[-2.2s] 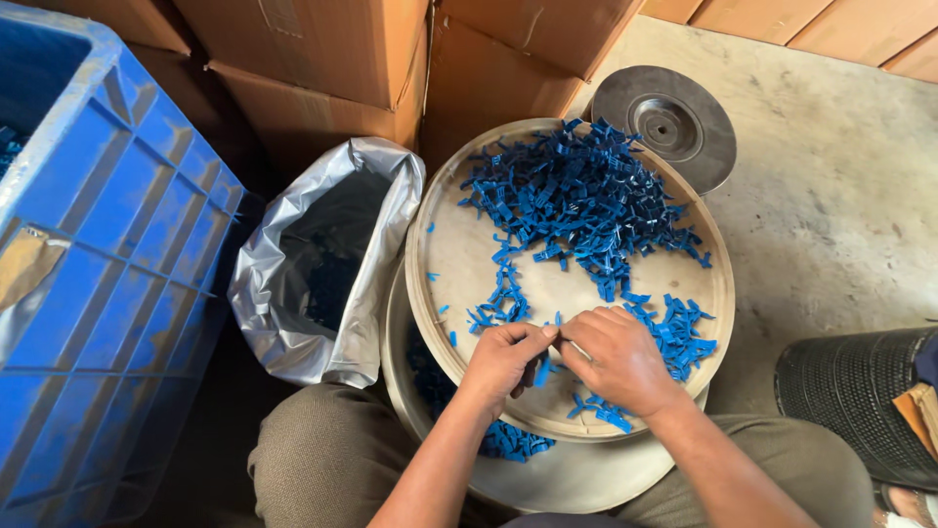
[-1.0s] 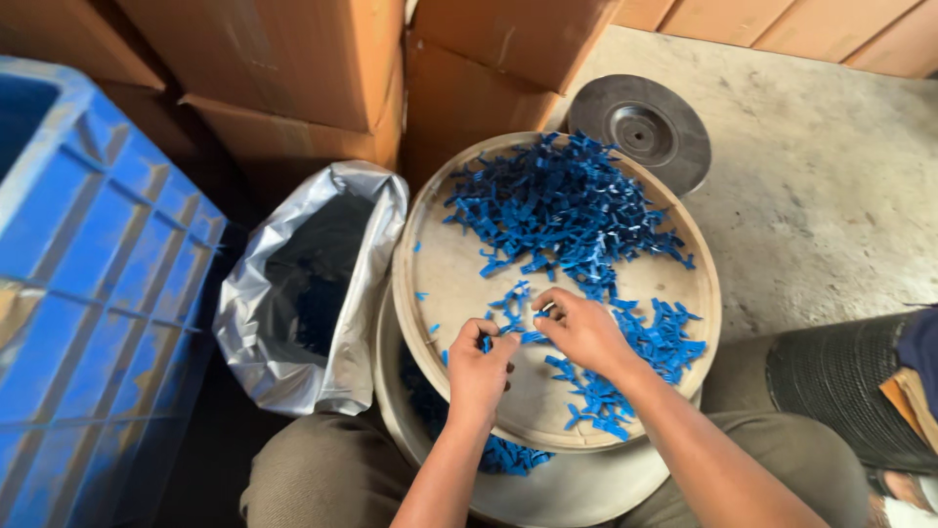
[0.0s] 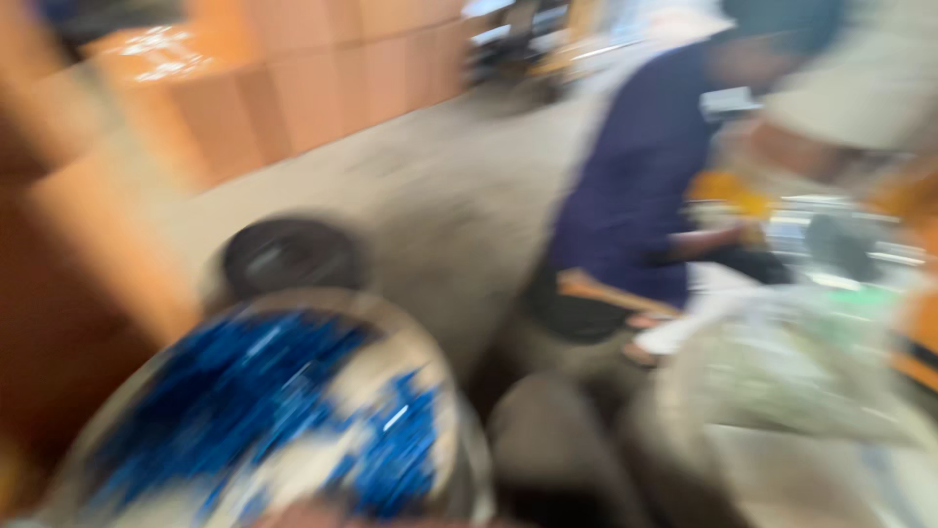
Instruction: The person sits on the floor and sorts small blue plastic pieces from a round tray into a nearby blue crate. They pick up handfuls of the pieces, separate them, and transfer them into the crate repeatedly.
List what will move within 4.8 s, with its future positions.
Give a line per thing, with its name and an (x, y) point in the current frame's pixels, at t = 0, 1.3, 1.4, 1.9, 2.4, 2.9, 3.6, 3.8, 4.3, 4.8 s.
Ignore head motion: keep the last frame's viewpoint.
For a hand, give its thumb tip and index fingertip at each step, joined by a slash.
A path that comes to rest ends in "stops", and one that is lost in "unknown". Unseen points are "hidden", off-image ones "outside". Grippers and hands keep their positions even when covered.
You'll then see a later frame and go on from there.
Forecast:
handful of blue plastic pieces: hidden (307, 507) (306, 510) (316, 493) outside outside outside outside (276, 516) (269, 522)
right hand: (342, 482)/(333, 475) (336, 514)/(339, 507) (335, 505)/(336, 498) (308, 491)/(312, 473) (350, 470)/(330, 465) (286, 514)/(272, 497) (260, 510)/(267, 509) (265, 479)/(281, 483) (283, 473)/(298, 480) (285, 450)/(289, 454)

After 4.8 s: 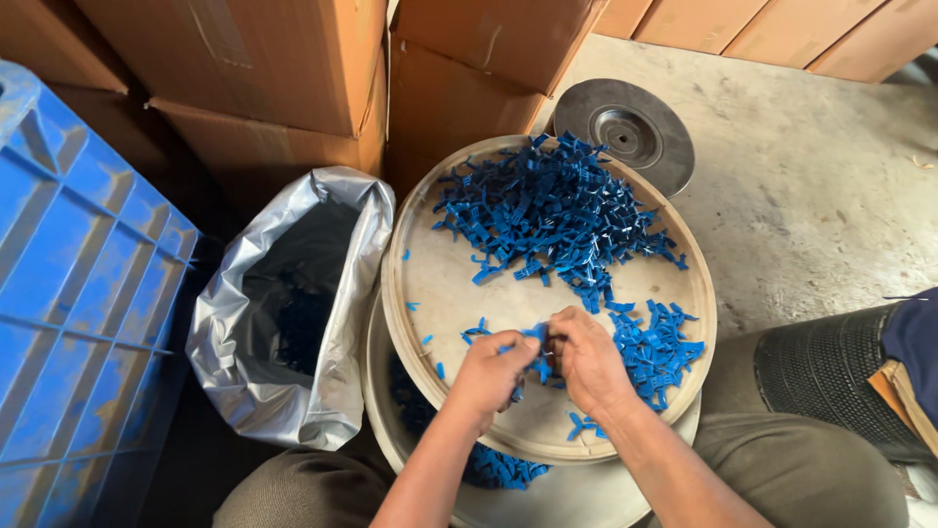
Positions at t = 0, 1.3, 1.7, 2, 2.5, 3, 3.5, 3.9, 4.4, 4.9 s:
small pile of blue plastic pieces: (652, 352) (652, 352) (652, 352) (652, 352) (652, 352) (652, 352) (644, 368) (626, 374) (593, 374) (618, 363)
handful of blue plastic pieces: (528, 359) (441, 323) (446, 322) (443, 341) (317, 271) hidden hidden hidden hidden hidden
left hand: (537, 338)/(537, 358) (437, 288)/(436, 284) (415, 280)/(439, 283) (409, 296)/(441, 306) (277, 236)/(308, 242) (413, 282)/(393, 266) (580, 393)/(555, 316) (556, 393)/(530, 339) (528, 367)/(511, 345) (519, 359)/(515, 365)
right hand: (559, 317)/(557, 322) (492, 345)/(490, 327) (499, 363)/(497, 342) (496, 344)/(500, 323) (585, 346)/(584, 333) (662, 334)/(665, 317) (640, 406)/(634, 330) (614, 364)/(619, 333) (575, 358)/(585, 353) (591, 363)/(590, 349)

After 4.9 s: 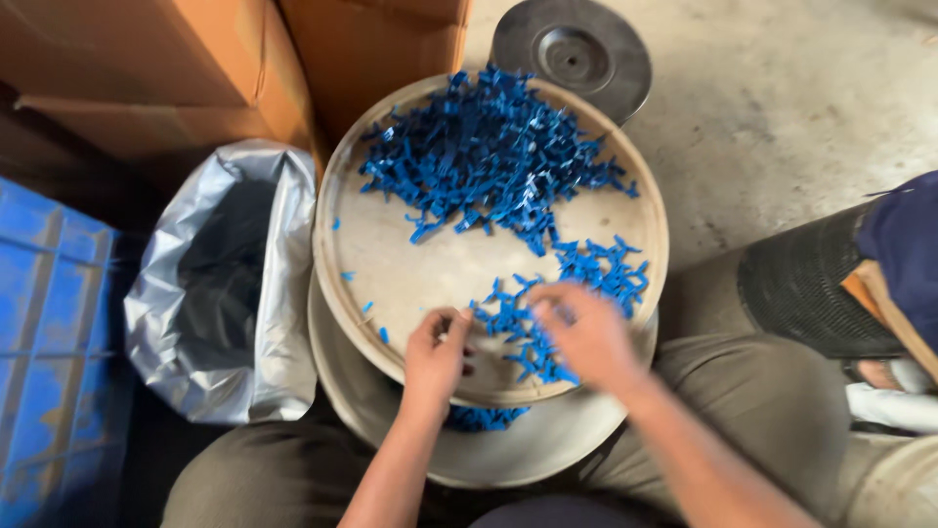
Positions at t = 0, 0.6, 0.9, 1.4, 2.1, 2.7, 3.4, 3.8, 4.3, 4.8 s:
small pile of blue plastic pieces: (564, 301) (564, 301) (564, 301) (564, 301) (564, 301) (562, 322) (518, 332) (511, 328) (516, 353) (513, 335)
left hand: (468, 316)/(469, 323) (508, 383)/(516, 362) (457, 328)/(456, 314) (426, 306)/(440, 313) (314, 273)/(318, 268) (387, 330)/(349, 288) (509, 339)/(494, 284) (504, 367)/(503, 317) (504, 449)/(516, 409) (473, 406)/(465, 361)
right hand: (542, 311)/(541, 296) (585, 315)/(584, 304) (598, 306)/(599, 292) (604, 286)/(605, 275) (614, 284)/(617, 270) (586, 313)/(598, 247) (522, 330)/(518, 296) (526, 379)/(516, 337) (550, 443)/(533, 431) (557, 408)/(547, 325)

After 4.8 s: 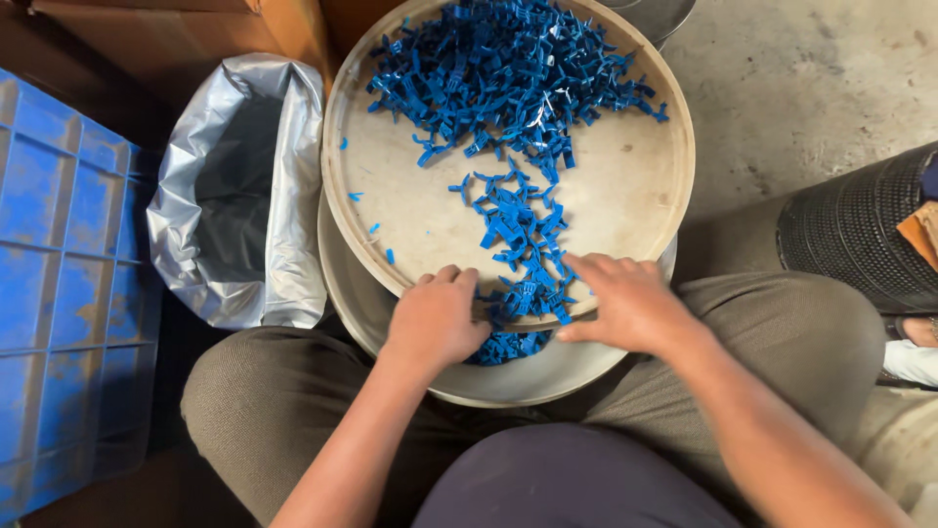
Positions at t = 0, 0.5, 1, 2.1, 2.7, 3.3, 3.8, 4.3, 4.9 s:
small pile of blue plastic pieces: (525, 257) (534, 253) (521, 318) (498, 217) (497, 268) (497, 323) (514, 297) stops
left hand: (480, 325)/(475, 282) (527, 300)/(523, 253) (498, 351)/(508, 323) (460, 239)/(462, 173) (516, 232)/(512, 199) (479, 327)/(487, 296) (478, 304)/(484, 276) (494, 299)/(510, 234) (510, 292)/(520, 264)
right hand: (565, 334)/(563, 253) (547, 310)/(540, 246) (552, 339)/(521, 301) (489, 243)/(485, 171) (537, 258)/(530, 223) (522, 330)/(499, 305) (537, 369)/(510, 347) (515, 315)/(520, 241) (510, 323)/(512, 283)

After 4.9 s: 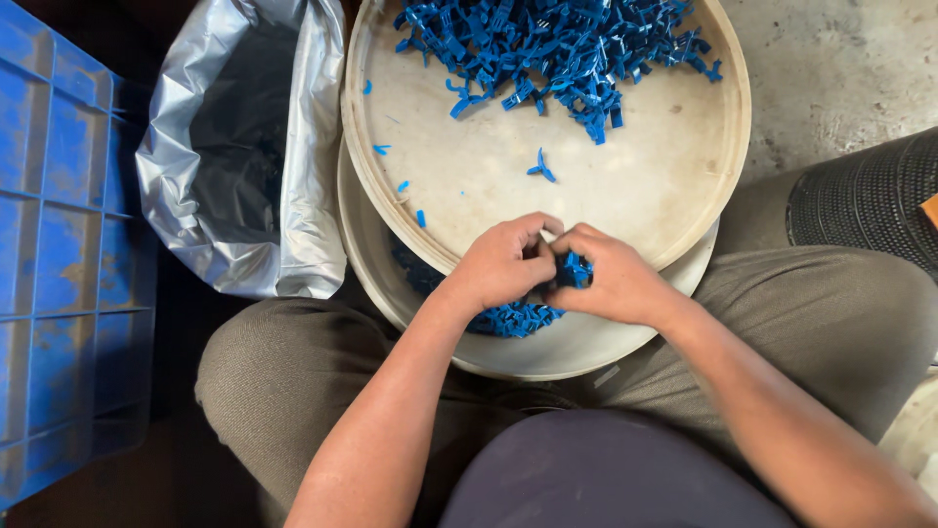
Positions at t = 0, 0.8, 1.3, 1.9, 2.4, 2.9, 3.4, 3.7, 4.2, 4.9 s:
large heap of blue plastic pieces: (545, 44) (545, 44) (545, 44) (545, 44) outside (536, 21) (530, 18) (505, 34) (507, 33) (511, 41)
small pile of blue plastic pieces: (564, 276) (508, 321) stops
left hand: (548, 272)/(558, 241) (514, 254)/(518, 224) (488, 197)/(483, 170) (497, 208)/(487, 177) (496, 216)/(473, 164) (483, 236)/(478, 181) (486, 229)/(468, 185) (485, 227)/(447, 170) (513, 229)/(491, 153) (610, 209)/(578, 169)
right hand: (549, 306)/(550, 262) (565, 335)/(548, 315) (536, 275)/(533, 228) (565, 314)/(557, 283) (536, 157)/(557, 83) (658, 31)/(667, 4) (590, 81)/(610, 53) (494, 133)/(535, 77) (686, 39)/outside (636, 225)/(639, 174)

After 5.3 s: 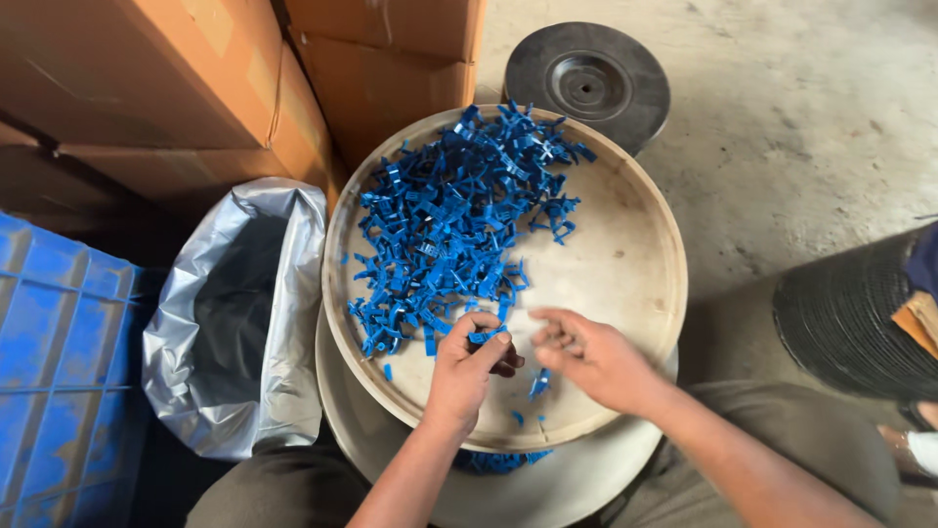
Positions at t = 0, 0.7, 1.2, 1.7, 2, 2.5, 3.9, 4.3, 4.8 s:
small bunch of blue plastic pieces: (488, 339) (503, 347) (514, 353) (479, 357) (461, 348) (498, 359) hidden hidden (449, 351)
left hand: (508, 342)/(503, 332) (502, 387)/(496, 368) (513, 359)/(504, 354) (494, 356)/(498, 355) (479, 343)/(486, 342) (518, 355)/(514, 363) (478, 367)/(481, 361) (515, 356)/(510, 371) (439, 320)/(446, 331)
right hand: (539, 364)/(530, 325) (542, 367)/(540, 353) (546, 374)/(549, 362) (541, 326)/(533, 298) (565, 335)/(559, 328) (531, 375)/(530, 363) (532, 350)/(533, 340) (519, 372)/(523, 360) (518, 355)/(501, 332)

